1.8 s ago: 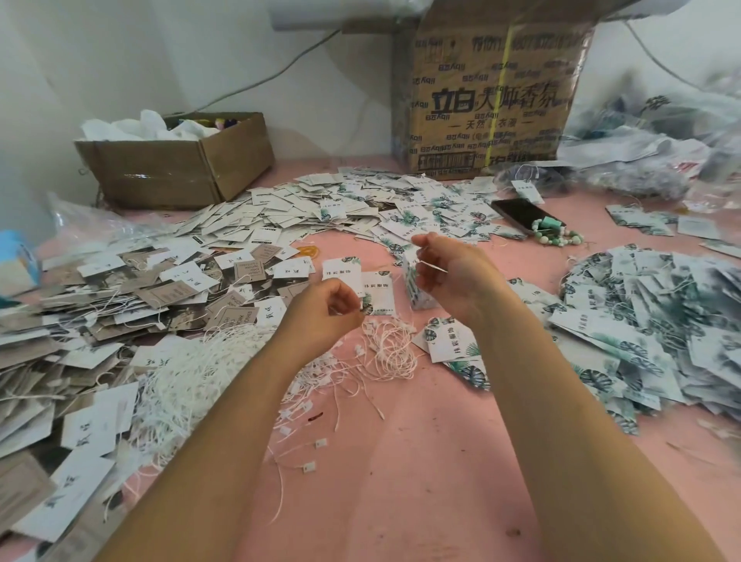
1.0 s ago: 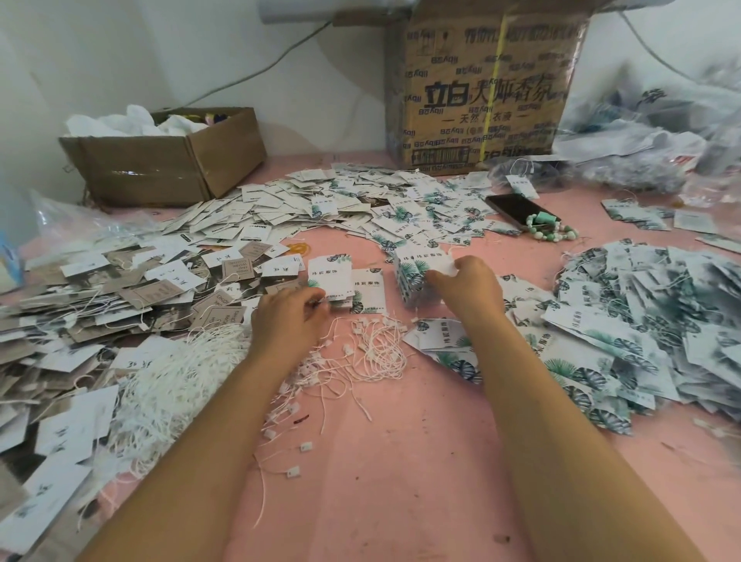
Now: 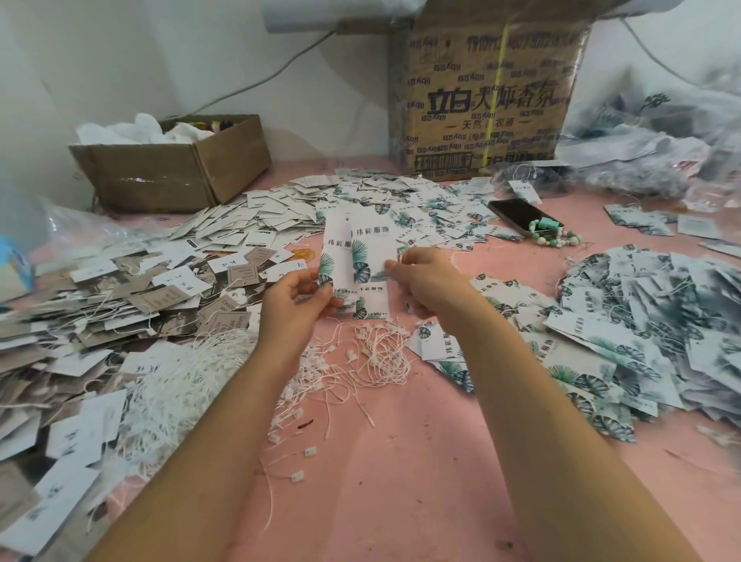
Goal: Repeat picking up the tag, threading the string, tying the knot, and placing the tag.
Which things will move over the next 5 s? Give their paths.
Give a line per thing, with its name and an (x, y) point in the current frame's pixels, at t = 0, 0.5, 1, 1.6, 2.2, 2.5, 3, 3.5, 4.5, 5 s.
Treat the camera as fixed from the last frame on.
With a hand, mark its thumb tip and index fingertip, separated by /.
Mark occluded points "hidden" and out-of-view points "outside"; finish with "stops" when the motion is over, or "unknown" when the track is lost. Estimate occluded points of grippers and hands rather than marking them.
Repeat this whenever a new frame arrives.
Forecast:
white leaf-print card tag: (336, 257) (339, 257) (329, 286) (355, 293) (358, 298) (362, 304) (359, 294) (348, 298) (342, 311) (349, 332)
translucent leaf-print tag: (373, 246) (355, 252) (334, 286) (359, 293) (362, 298) (365, 305) (364, 294) (349, 298) (343, 311) (349, 332)
white tag string: (438, 254) (408, 256) (371, 257) (362, 234) (359, 238) (356, 241) (338, 239) (340, 248) (354, 249) (357, 270)
left hand: (326, 289)/(322, 269) (352, 295)/(353, 282) (329, 263)/(326, 249) (356, 254)/(356, 238) (361, 254)/(362, 239) (362, 249)/(365, 243) (336, 249)/(344, 245) (317, 242)/(323, 247) (337, 248)/(333, 227) (349, 248)/(351, 238)
right hand: (385, 262)/(398, 277) (370, 277)/(387, 289) (369, 256)/(374, 261) (362, 225)/(362, 231) (357, 232)/(361, 237) (356, 230)/(361, 235) (344, 239)/(344, 245) (345, 255)/(352, 261) (390, 235)/(387, 228) (359, 249)/(354, 246)

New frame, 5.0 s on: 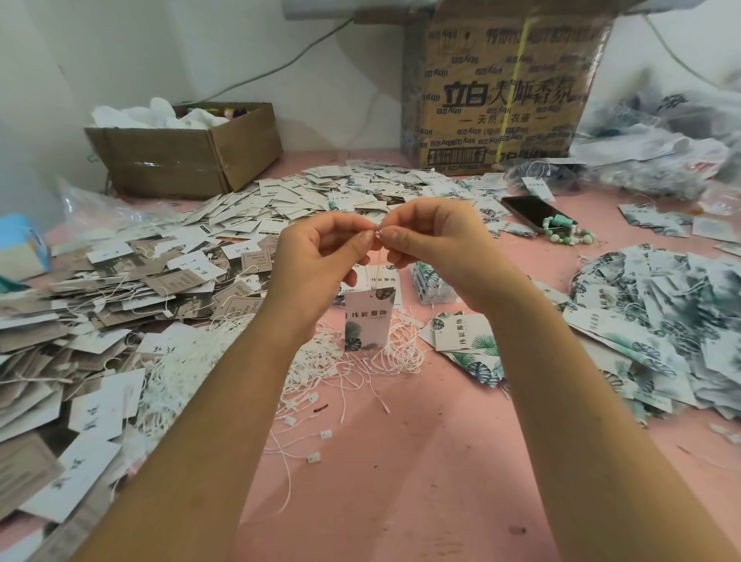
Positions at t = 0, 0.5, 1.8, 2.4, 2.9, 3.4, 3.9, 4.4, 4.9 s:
white leaf-print card tag: (368, 319) (365, 314) (360, 314) (370, 328) (366, 334) (367, 289) (365, 285) (363, 287) (370, 289)
translucent leaf-print tag: (368, 319) (362, 314) (357, 317) (371, 332) (364, 337) (365, 291) (366, 287) (365, 289) (373, 291)
left hand: (371, 236)/(375, 225) (368, 221)/(373, 221) (373, 222)/(371, 220) (377, 237)/(368, 239) (400, 311)/(387, 271) (368, 280)/(359, 240) (366, 272)/(354, 237) (367, 273)/(356, 239) (374, 276)/(368, 240)
right hand: (380, 236)/(376, 234) (379, 237)/(375, 226) (376, 229)/(369, 221) (369, 238)/(364, 232) (379, 227)/(376, 231) (383, 279)/(378, 279) (377, 286)/(375, 290) (377, 295)/(382, 305) (385, 295)/(393, 292)

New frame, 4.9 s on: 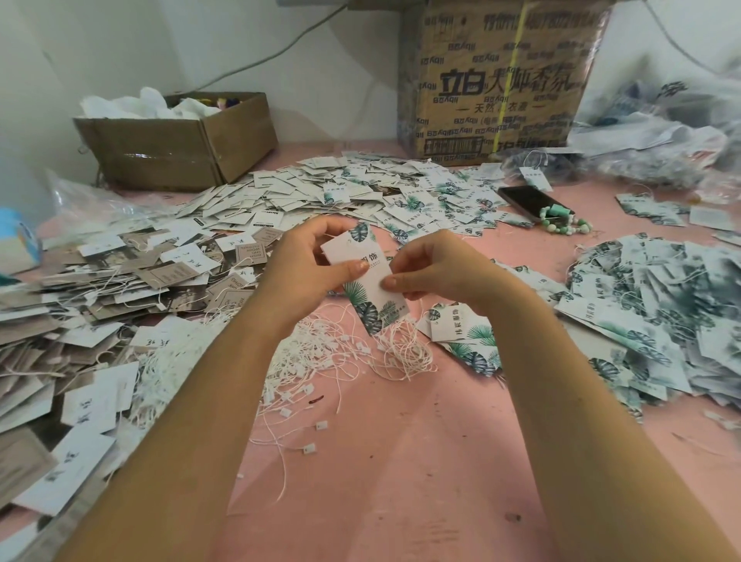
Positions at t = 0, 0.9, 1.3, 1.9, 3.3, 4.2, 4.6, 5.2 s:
white leaf-print card tag: (365, 279) (473, 304) (470, 310) (473, 325) hidden hidden hidden hidden
translucent leaf-print tag: (365, 279) (474, 304) (473, 310) (464, 318) stops
white tag string: hidden hidden (377, 337) (382, 339) (373, 278) (410, 253) (428, 286) (462, 245)
left hand: (368, 267)/(362, 230) (399, 357)/(404, 337) (376, 342)/(381, 332) (385, 339)/(383, 340) (364, 279)/(378, 264) (374, 299)/(390, 271) (384, 313)/(398, 291) (343, 264)/(315, 279)
right hand: (380, 286)/(388, 283) (484, 299)/(498, 305) (479, 312)/(499, 308) (446, 296)/(458, 299) (378, 277)/(377, 292) (423, 221)/(410, 227) (465, 232)/(456, 216) (443, 261)/(461, 277)

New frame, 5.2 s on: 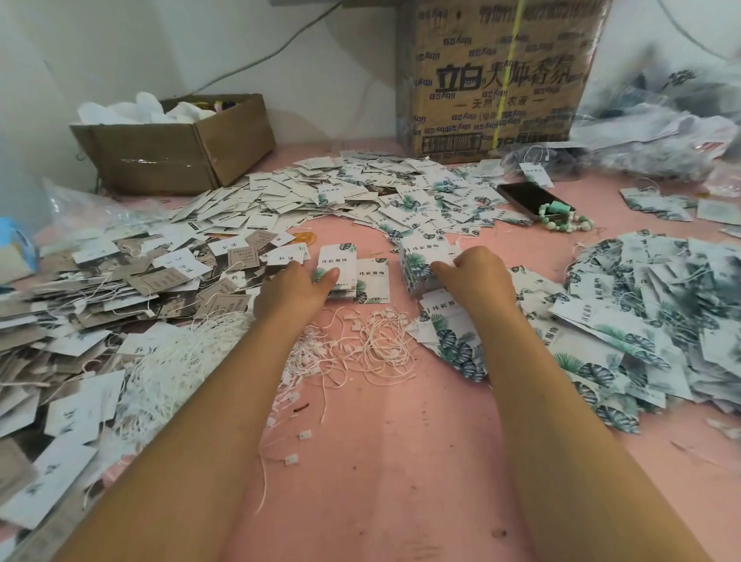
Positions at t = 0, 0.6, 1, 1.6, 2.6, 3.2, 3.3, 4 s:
white leaf-print card tag: (338, 264) (333, 267) (339, 272) (336, 264) (351, 267) (351, 258) (352, 260) (357, 261)
translucent leaf-print tag: (425, 256) (428, 243) (384, 242) (371, 254) (362, 266) (367, 262) stops
white tag string: (455, 246) (461, 234) hidden hidden (401, 223) (374, 214) stops
left hand: (333, 267)/(307, 283) (324, 275)/(310, 294) (321, 278)/(317, 288) (331, 272)/(332, 281) (358, 245)/(351, 230) (365, 230)/(359, 210) (366, 230)/(361, 211) (374, 232)/(371, 211)
right hand: (436, 263)/(454, 279) (448, 246)/(461, 262) (400, 262)/(403, 273) (383, 273)/(385, 282) (415, 227)/(403, 212) (369, 213)/(378, 217) (372, 209)/(379, 214) (373, 211)/(377, 206)

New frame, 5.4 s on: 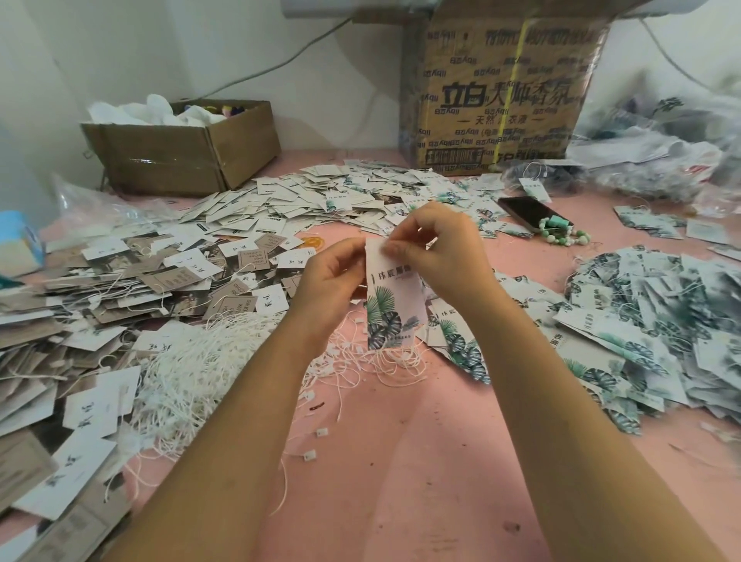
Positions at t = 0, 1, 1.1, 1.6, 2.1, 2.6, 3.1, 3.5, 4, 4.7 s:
white leaf-print card tag: (391, 294) (399, 304) (399, 305) (389, 306) (393, 301) (390, 289) (390, 288) (391, 292) (386, 286) (375, 266)
translucent leaf-print tag: (396, 294) (403, 304) (403, 305) (394, 306) (396, 301) (394, 289) (394, 288) (394, 292) (389, 286) (379, 268)
white tag string: (384, 247) (380, 255) (381, 255) (382, 251) (396, 244) (391, 230) (382, 232) (382, 232) (382, 228) (387, 213)
left hand: (369, 255)/(390, 246) (391, 271)/(384, 246) (393, 273)/(390, 248) (387, 276)/(379, 248) (368, 230)/(395, 249) (385, 259)/(386, 232) (383, 254)/(384, 227) (388, 254)/(388, 226) (389, 241)/(387, 220) (373, 232)/(368, 211)
right hand: (381, 247)/(387, 243) (375, 259)/(384, 252) (375, 261)/(385, 255) (368, 263)/(379, 245) (379, 255)/(403, 245) (393, 228)/(397, 223) (381, 232)/(381, 230) (386, 230)/(386, 230) (389, 226)/(390, 227) (398, 214)/(392, 212)

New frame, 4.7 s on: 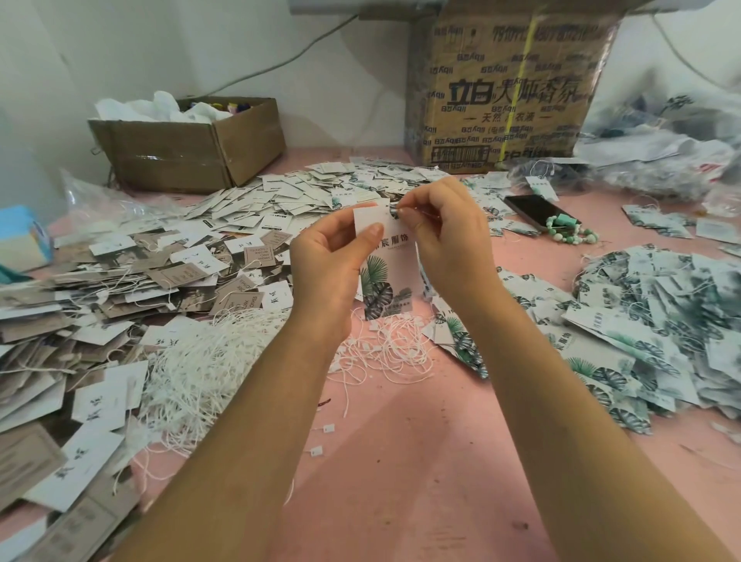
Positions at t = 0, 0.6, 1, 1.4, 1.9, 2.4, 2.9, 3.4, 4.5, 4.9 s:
white leaf-print card tag: (383, 262) (380, 266) (385, 268) (377, 265) (367, 277) (383, 302) (386, 311) (374, 280) (366, 304) (370, 306)
translucent leaf-print tag: (387, 264) (384, 268) (388, 270) (380, 268) (368, 277) (385, 302) (388, 310) (377, 280) (372, 304) (376, 306)
white tag string: (395, 209) (391, 215) (390, 217) (377, 218) (370, 221) (380, 231) (380, 246) (364, 231) (380, 246) (379, 247)
left hand: (381, 228)/(377, 207) (389, 225)/(390, 200) (391, 220)/(394, 198) (375, 225)/(371, 208) (355, 227)/(365, 205) (373, 222)/(376, 213) (380, 243)/(380, 232) (327, 202)/(334, 207) (345, 232)/(349, 213) (380, 240)/(384, 236)
right hand: (407, 210)/(401, 208) (394, 216)/(392, 219) (394, 216)/(392, 221) (381, 220)/(377, 219) (379, 217)/(373, 211) (368, 234)/(368, 245) (368, 250)/(369, 263) (376, 250)/(380, 239) (409, 244)/(405, 231) (387, 244)/(377, 225)

